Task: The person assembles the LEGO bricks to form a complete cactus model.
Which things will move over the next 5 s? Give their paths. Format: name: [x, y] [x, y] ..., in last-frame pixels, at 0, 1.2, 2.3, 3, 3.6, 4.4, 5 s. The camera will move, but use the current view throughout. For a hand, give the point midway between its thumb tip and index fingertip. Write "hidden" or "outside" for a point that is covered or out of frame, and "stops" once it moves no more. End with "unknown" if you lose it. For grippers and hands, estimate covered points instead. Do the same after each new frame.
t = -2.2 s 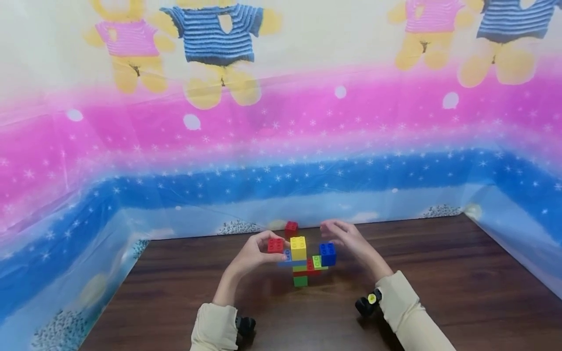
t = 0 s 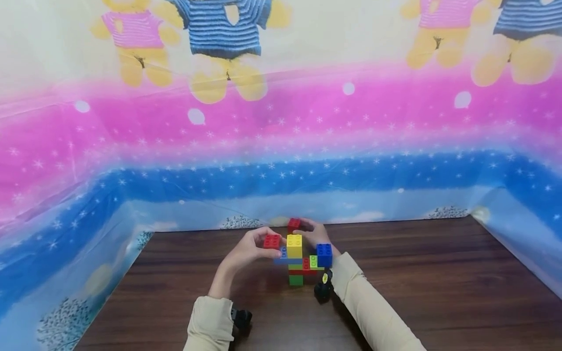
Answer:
red square LEGO brick: [294, 225] [304, 224] [309, 213] [306, 217] [305, 223] [302, 225] [305, 228]
right hand: [291, 222] [302, 220] [305, 207] [302, 210] [299, 214] [293, 220] [295, 222]

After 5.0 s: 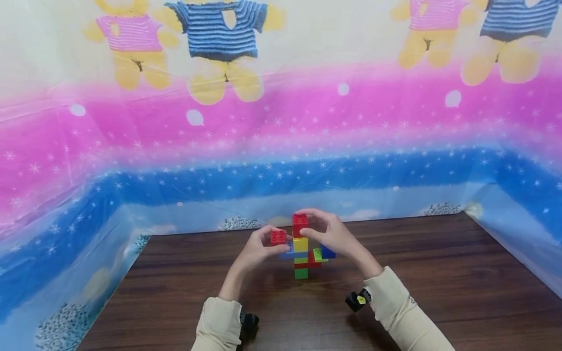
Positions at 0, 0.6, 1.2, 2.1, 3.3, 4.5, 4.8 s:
red square LEGO brick: [300, 225] [300, 224] [301, 224] [302, 226] [301, 227] [312, 215] [312, 216]
right hand: [292, 220] [291, 220] [292, 219] [294, 222] [294, 222] [307, 207] [309, 208]

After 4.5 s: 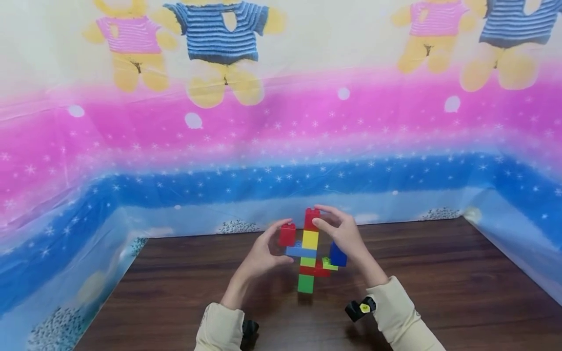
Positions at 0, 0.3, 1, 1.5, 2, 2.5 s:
red square LEGO brick: [312, 219] [311, 220] [307, 221] [295, 216] [298, 219] [300, 230]
right hand: [307, 212] [308, 213] [308, 216] [312, 240] [313, 247] [312, 249]

